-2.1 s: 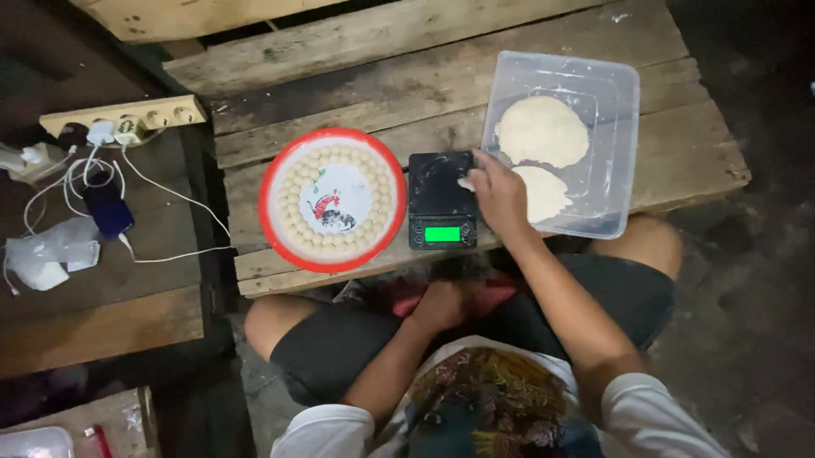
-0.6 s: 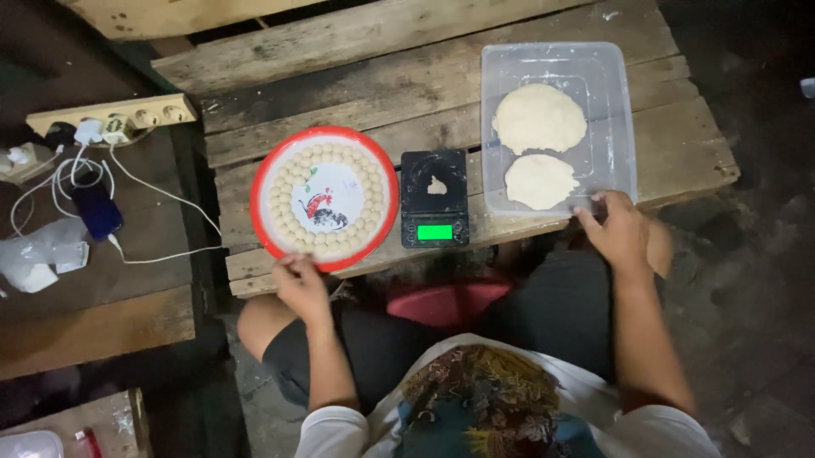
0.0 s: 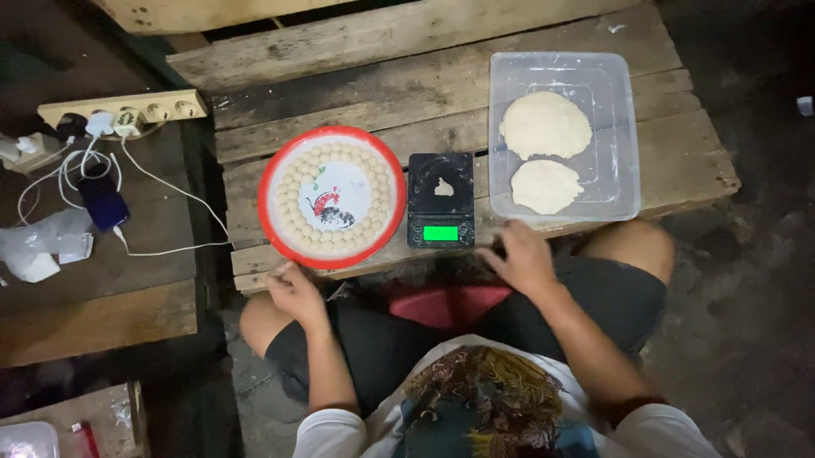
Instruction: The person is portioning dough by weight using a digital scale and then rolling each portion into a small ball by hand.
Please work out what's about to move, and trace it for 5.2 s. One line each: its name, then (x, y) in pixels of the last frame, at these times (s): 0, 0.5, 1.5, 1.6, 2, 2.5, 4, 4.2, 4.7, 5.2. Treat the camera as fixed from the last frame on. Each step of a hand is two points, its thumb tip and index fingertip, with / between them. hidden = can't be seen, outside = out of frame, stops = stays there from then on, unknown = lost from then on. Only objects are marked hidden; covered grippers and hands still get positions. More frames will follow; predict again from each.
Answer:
small dough piece: (443, 188) (443, 188) (451, 191) (450, 194) (436, 245) (440, 262) (452, 177) stops
left hand: (294, 258)/(291, 263) (421, 234)/(413, 209) (421, 246)/(412, 226) (423, 247)/(415, 228) (441, 246)/(437, 234) (451, 263)/(448, 260) (455, 283)/(456, 281) (447, 280)/(447, 279) (433, 268)/(433, 266) (437, 271)/(434, 266)
right hand: (487, 245)/(498, 229) (472, 231)/(476, 246) (449, 198)/(454, 186) (448, 203)/(452, 194) (441, 249)/(440, 240) (456, 269)/(460, 267) (579, 184)/(591, 189) (580, 183)/(586, 193) (585, 185)/(580, 190) (586, 185)/(582, 184)

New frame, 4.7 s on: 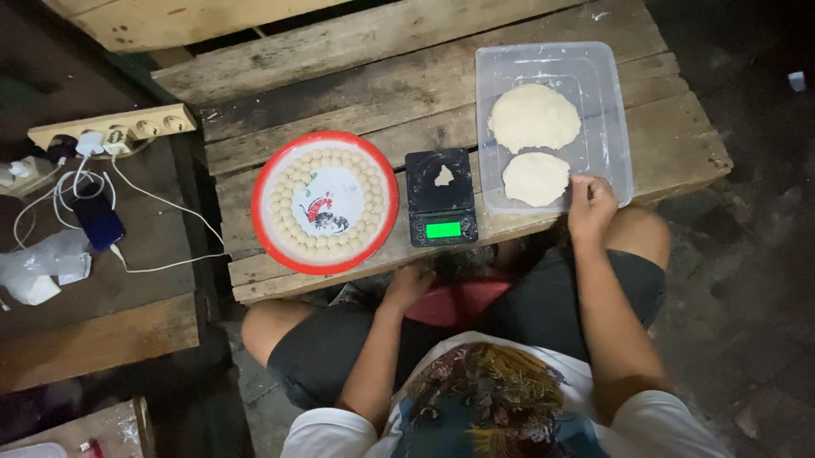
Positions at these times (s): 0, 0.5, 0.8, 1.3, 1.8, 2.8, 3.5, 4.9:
small dough piece: (443, 177) (443, 177) (443, 177) (447, 178) (449, 180) (421, 243) (432, 184) (443, 181)
left hand: (430, 269)/(430, 266) (433, 271)/(431, 266) (435, 270)/(431, 266) (432, 271)/(431, 268) (440, 269)/(438, 266) (436, 243)/(432, 243) (442, 195)/(430, 174) (438, 275)/(434, 277)
right hand: (577, 178)/(572, 183) (578, 178)/(573, 177) (572, 177)/(573, 173) (450, 162)/(442, 163) (458, 175)/(466, 178) (477, 251)/(473, 255) (575, 171)/(590, 168) (533, 184)/(534, 189)

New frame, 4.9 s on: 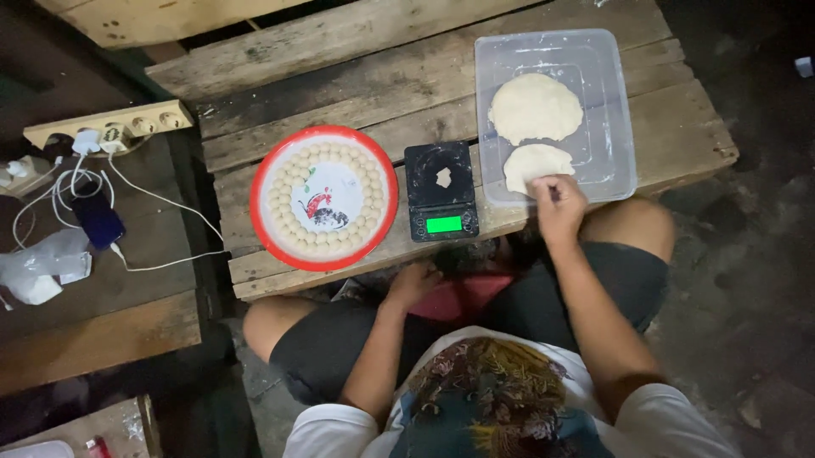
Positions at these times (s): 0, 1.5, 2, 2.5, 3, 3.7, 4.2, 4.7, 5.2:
left hand: (440, 272)/(436, 274) (420, 265)/(442, 219) (437, 292)/(480, 240) (452, 290)/(477, 244) (414, 273)/(441, 232) (476, 265)/(474, 246) (456, 277)/(472, 250) (473, 286)/(482, 261) (426, 260)/(424, 253)
right hand: (535, 180)/(536, 185) (448, 342)/(441, 287) (483, 292)/(500, 222) (471, 341)/(483, 265) (421, 349)/(445, 272) (455, 369)/(444, 325) (445, 318)/(457, 268) (445, 300)/(453, 269) (509, 267)/(528, 201)

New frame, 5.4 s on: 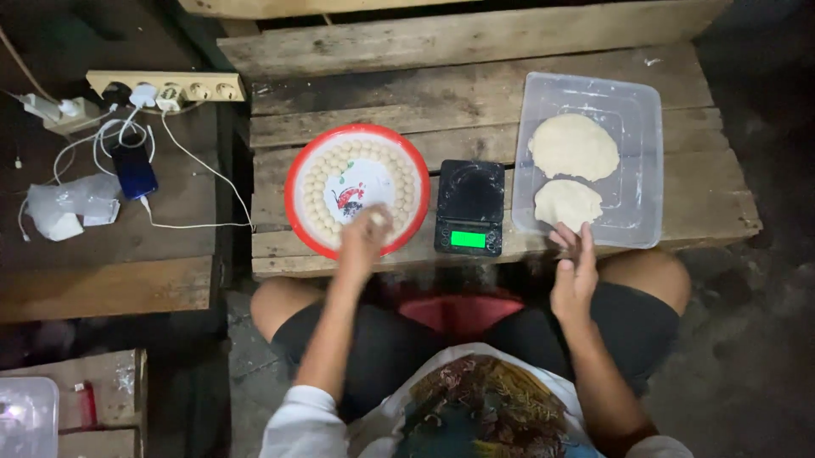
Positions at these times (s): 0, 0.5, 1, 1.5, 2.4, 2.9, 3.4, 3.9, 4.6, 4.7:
small dough piece: hidden hidden hidden hidden hidden hidden (588, 218) (596, 211) (475, 199) (476, 198)
left hand: (386, 227)/(388, 220) (328, 181)/(325, 180) (339, 197)/(327, 174) (457, 233)/(452, 235) (545, 286)/(546, 238) (552, 282)/(547, 237) (566, 251)/(587, 206) (570, 257)/(583, 222) (488, 304)/(493, 295) (493, 302)/(499, 292)
right hand: (564, 261)/(587, 224) (561, 252)/(570, 228) (564, 251)/(572, 229) (499, 283)/(504, 290) (584, 205)/(594, 204) (593, 207)/(598, 208) (595, 214)/(596, 215) (634, 212)/(626, 197) (477, 193)/(488, 166) (489, 191)/(491, 168)

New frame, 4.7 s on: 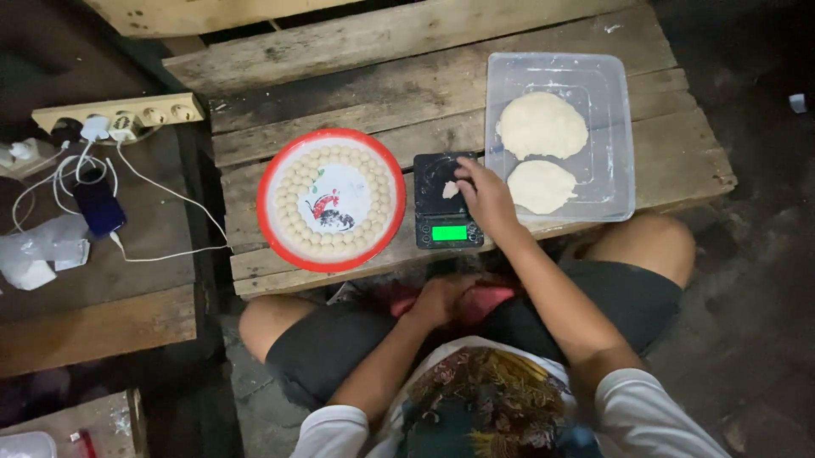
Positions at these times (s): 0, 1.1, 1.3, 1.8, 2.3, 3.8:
left hand: (479, 293)/(484, 282) (445, 271)/(447, 276) (443, 270)/(445, 275) (441, 270)/(441, 280) (442, 271)/(441, 274) (441, 270)/(439, 267)
right hand: (461, 182)/(460, 158) (582, 200)/(593, 189) (573, 199)/(581, 185) (569, 195)/(570, 190) (571, 186)/(567, 182) (567, 187)/(581, 179)

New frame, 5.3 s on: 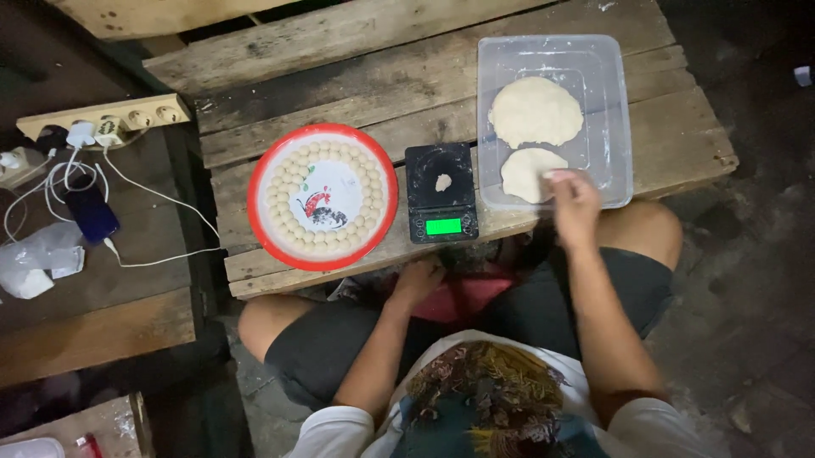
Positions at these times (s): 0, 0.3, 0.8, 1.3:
right hand: (555, 177)/(549, 181) (459, 170)/(457, 174) (503, 155)/(496, 164) (558, 155)/(567, 159)

